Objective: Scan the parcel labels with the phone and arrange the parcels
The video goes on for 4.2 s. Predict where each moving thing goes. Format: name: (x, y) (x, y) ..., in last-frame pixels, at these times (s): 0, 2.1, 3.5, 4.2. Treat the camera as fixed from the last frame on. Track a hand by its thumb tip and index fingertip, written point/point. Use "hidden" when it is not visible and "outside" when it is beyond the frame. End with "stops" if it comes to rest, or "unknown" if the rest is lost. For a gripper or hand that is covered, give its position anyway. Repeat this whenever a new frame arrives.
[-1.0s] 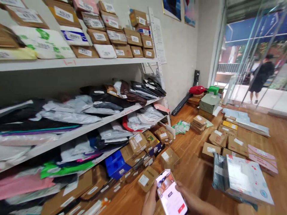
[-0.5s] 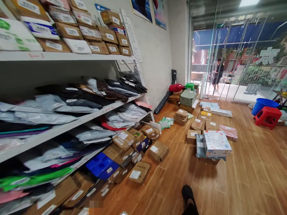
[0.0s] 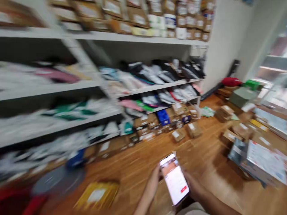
smartphone: (174, 179) outside outside outside
left hand: (164, 160)/(170, 165) outside outside/(15, 210) outside/(11, 211)
right hand: (179, 171)/(170, 175) outside outside outside

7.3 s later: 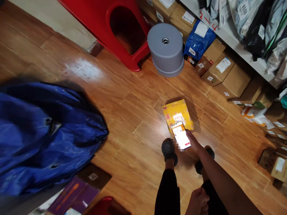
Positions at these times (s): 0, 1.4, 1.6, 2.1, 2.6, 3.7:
smartphone: (181, 136) (199, 146) (197, 146) (191, 142) (185, 141) (186, 142)
right hand: (185, 131)/(181, 130) (199, 160)/(198, 142) (197, 160)/(197, 141) (192, 152)/(191, 136) (184, 159)/(184, 135) (188, 158)/(186, 136)

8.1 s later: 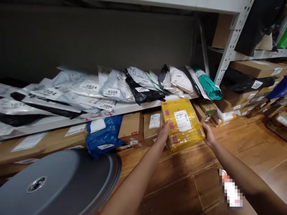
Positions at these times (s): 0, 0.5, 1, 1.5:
yellow taped parcel: (183, 124) (183, 130) (183, 136) (158, 122)

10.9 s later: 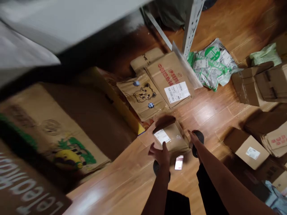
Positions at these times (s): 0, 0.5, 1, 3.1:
brown cardboard box with white label: (171, 138) (166, 148) (195, 156) (151, 84)
left hand: (162, 139)/(153, 140) (186, 153)/(187, 156) (181, 172)/(170, 158) (161, 211)/(161, 207)

